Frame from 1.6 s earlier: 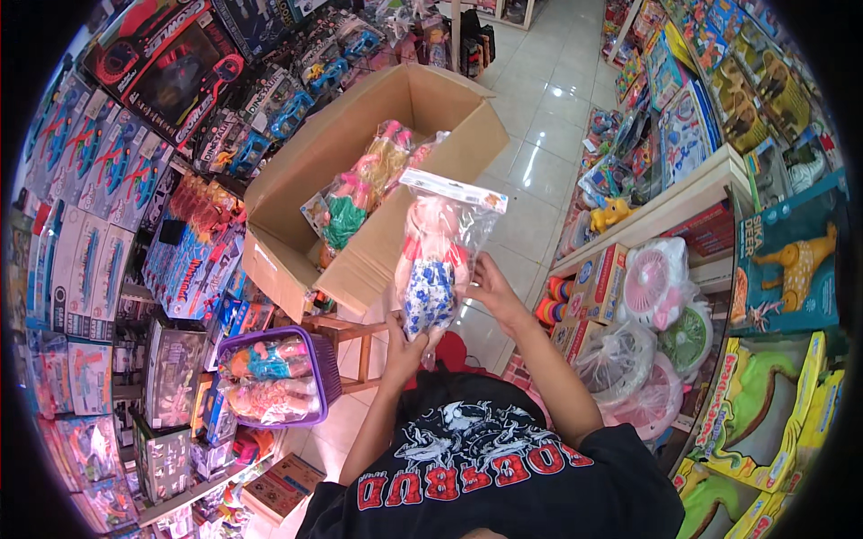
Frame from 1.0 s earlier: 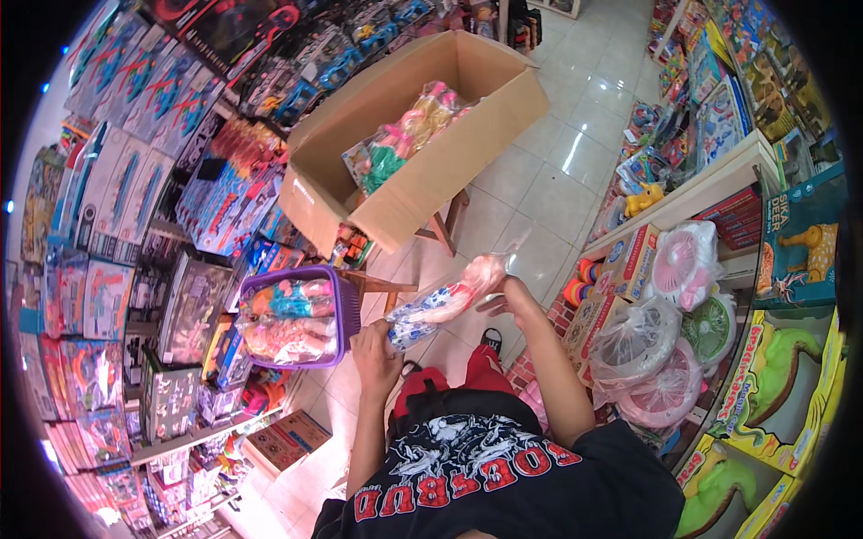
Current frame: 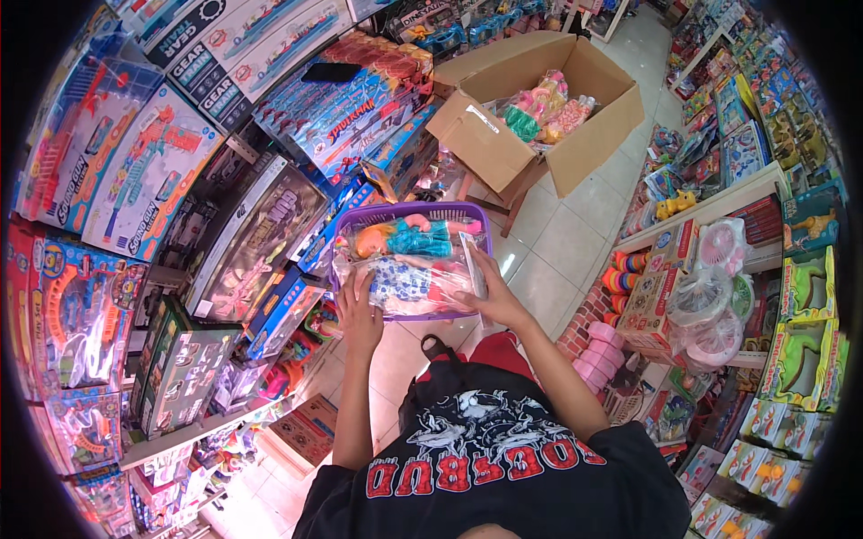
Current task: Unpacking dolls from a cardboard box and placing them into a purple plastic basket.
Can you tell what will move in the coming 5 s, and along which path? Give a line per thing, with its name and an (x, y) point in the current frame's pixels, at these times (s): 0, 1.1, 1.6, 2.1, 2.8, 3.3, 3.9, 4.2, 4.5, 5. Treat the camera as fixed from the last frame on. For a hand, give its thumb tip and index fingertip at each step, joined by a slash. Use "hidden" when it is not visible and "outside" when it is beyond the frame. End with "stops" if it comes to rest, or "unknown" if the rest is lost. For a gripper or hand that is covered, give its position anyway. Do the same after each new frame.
bagged doll in blue floral dress: (421, 283) (421, 287) (422, 287) (421, 286) (434, 282) (451, 267) stops
left hand: (375, 309)/(372, 274) (387, 313)/(373, 288) (388, 285)/(380, 265) (394, 289)/(381, 269) (374, 290)/(349, 283) (459, 363)/(459, 370) (496, 299)/(493, 304) (506, 291)/(502, 293) (500, 276)/(497, 275) (491, 242)/(489, 245)
right hand: (463, 293)/(474, 247) (485, 284)/(491, 260) (461, 284)/(472, 253) (451, 288)/(463, 259) (484, 287)/(494, 255) (577, 347)/(580, 347) (581, 337)/(583, 336) (591, 317)/(589, 319) (614, 296)/(612, 294) (622, 263)/(622, 263)

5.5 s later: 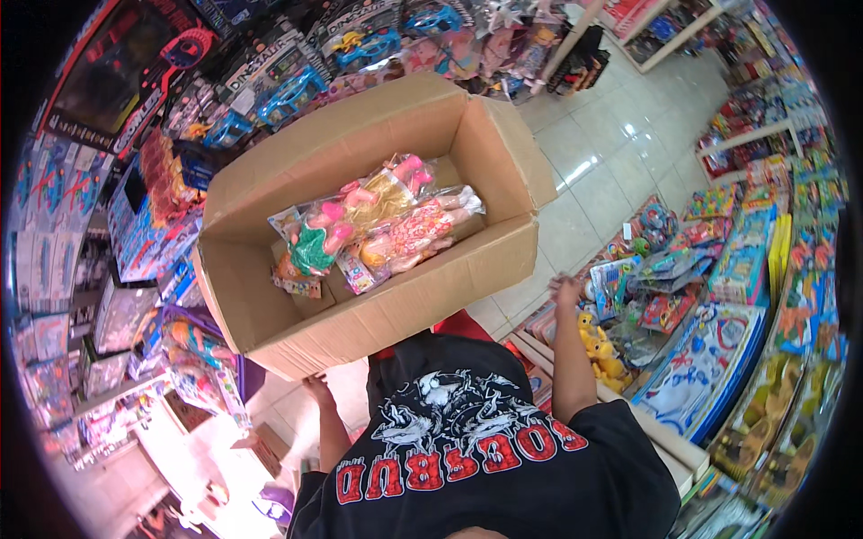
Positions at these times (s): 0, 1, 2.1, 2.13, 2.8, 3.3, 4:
bagged doll in green dress: (310, 249) (308, 254) (358, 269) (365, 269) (409, 257) (440, 294) (305, 402)
left hand: (305, 371)/(310, 370) (345, 257)/(332, 241) (339, 290)/(375, 268) (348, 292)/(382, 271) (450, 338)/(428, 311) (418, 377)/(407, 351) (311, 451)/(288, 428)
right hand: (558, 275)/(553, 272) (362, 236)/(366, 232) (413, 282)/(410, 279) (421, 288)/(417, 284) (467, 316)/(455, 276) (427, 341)/(428, 311) (323, 416)/(310, 391)

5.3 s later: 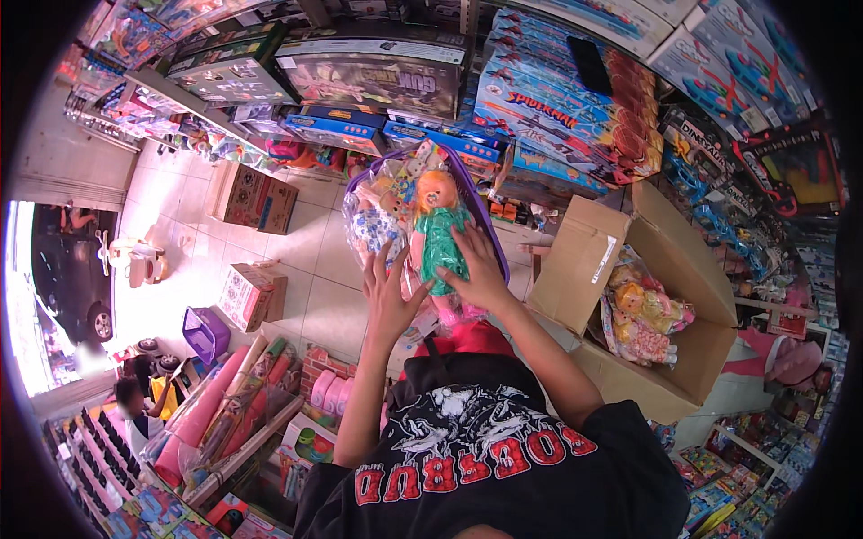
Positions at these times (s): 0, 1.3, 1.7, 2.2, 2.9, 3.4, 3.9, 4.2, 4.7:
bagged doll in gold dress: (653, 306) (653, 306) (653, 306) (653, 306) (653, 306) (653, 306) (646, 303) (643, 311) (664, 338)
left hand: (427, 283)/(406, 249) (367, 333)/(367, 327) (409, 411)/(413, 415) (436, 413)/(437, 412) (463, 418)/(466, 417) (622, 381)/(618, 374) (649, 329)/(638, 313) (648, 333)/(636, 318) (665, 368)/(656, 350)
right hand: (442, 272)/(457, 226) (515, 291)/(510, 294) (502, 341)/(508, 343) (551, 375)/(555, 377) (541, 404)/(533, 399) (665, 337)/(660, 329) (654, 305)/(657, 288) (656, 324)/(658, 310) (675, 371)/(683, 359)

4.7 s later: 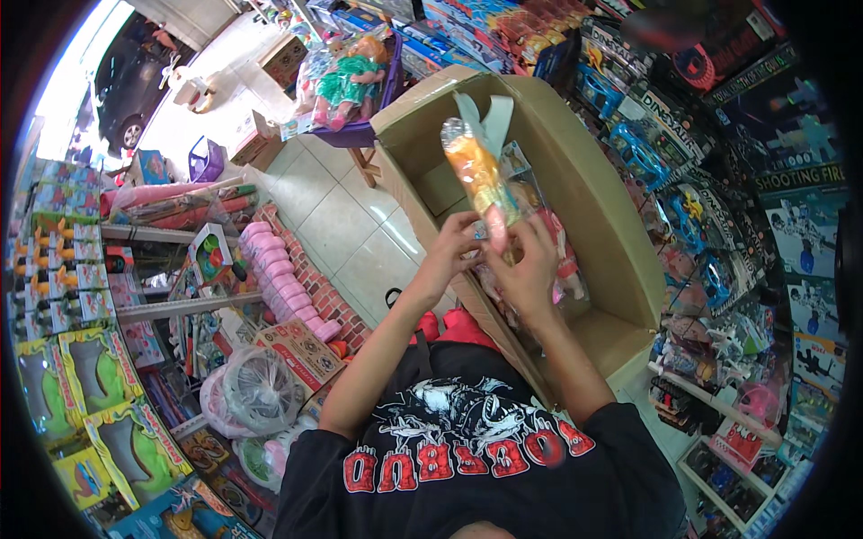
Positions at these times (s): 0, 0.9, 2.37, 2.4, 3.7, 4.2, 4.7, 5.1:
bagged doll in gold dress: (483, 186) (324, 266) (309, 126) (311, 122) (380, 76) (385, 80) (376, 72) (377, 59)
left hand: (476, 234)/(482, 220) (290, 268)/(304, 256) (277, 142)/(273, 132) (281, 137)/(279, 128) (328, 86)/(334, 55) (332, 80)/(335, 54) (329, 71)/(333, 51) (324, 100)/(325, 97)
right hand: (491, 248)/(509, 237) (343, 256)/(351, 222) (331, 126)/(327, 127) (334, 120)/(329, 123) (385, 59)/(397, 65) (395, 58)/(405, 68) (391, 54)/(403, 51) (359, 131)/(370, 127)

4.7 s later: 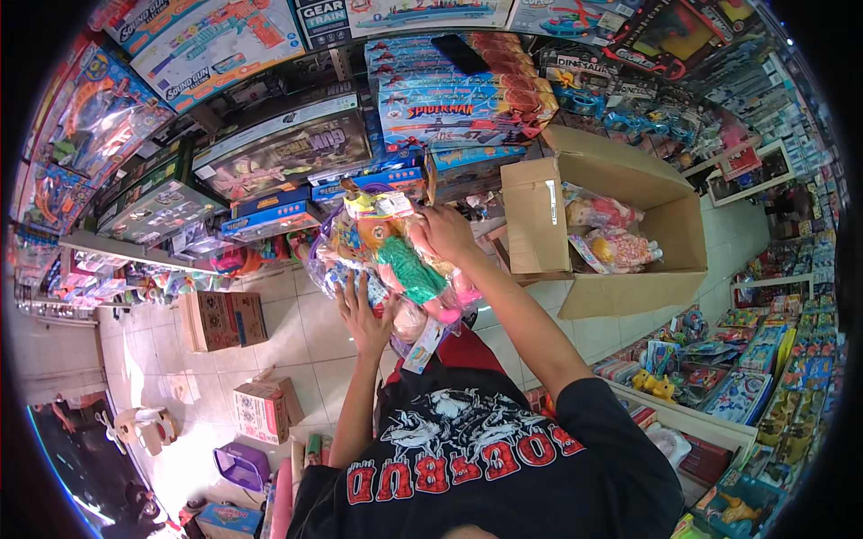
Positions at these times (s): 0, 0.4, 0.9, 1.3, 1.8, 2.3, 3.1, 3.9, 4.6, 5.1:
bagged doll in gold dress: (438, 252) (451, 237) stops
bagged doll in red dress: (604, 213) (604, 213) (604, 213) (604, 213) (604, 213) (604, 213) (604, 213) (604, 213) (590, 217) (624, 204)
left hand: (386, 299)/(359, 279) (362, 324)/(357, 320) (388, 384)/(389, 390) (424, 362)/(421, 364) (440, 366)/(435, 370) (466, 320)/(462, 325) (488, 264)/(482, 265) (534, 242)/(520, 242) (553, 211)/(537, 218) (618, 202)/(607, 230)
right hand: (424, 224)/(427, 211) (508, 305)/(511, 294) (529, 385)/(530, 392) (546, 392)/(544, 395) (565, 383)/(562, 385) (575, 373)/(571, 377) (705, 269)/(701, 265) (671, 201)/(667, 199) (622, 214)/(620, 211) (659, 205)/(658, 204)

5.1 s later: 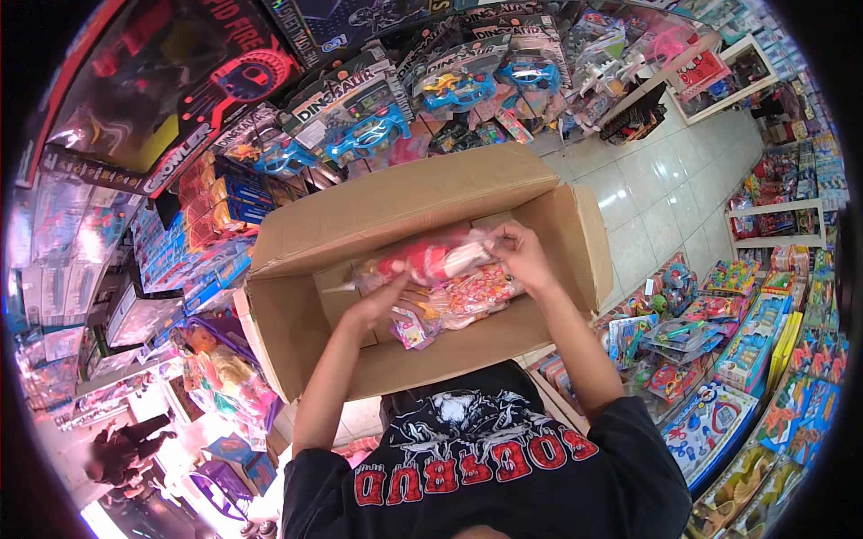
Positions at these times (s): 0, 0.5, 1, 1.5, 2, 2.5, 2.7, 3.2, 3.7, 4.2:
bagged doll in red dress: (425, 260) (415, 310) (420, 338) (467, 395) (466, 466) (425, 460) (389, 457) (296, 439) (228, 392) (219, 394)
left hand: (408, 265)/(421, 290) (401, 313)/(415, 304) (397, 359)/(407, 327) (447, 448)/(446, 417) (412, 505)/(431, 494) (363, 482)/(365, 456) (339, 479)/(345, 451) (270, 451)/(264, 417) (227, 424)/(212, 403) (209, 395)/(202, 386)
right hand: (486, 246)/(485, 243) (432, 390)/(428, 383) (501, 423)/(496, 401) (454, 450)/(480, 425) (456, 481)/(473, 470) (431, 490)/(437, 478) (398, 480)/(401, 469) (303, 479)/(320, 464) (253, 427)/(251, 416) (231, 410)/(232, 402)

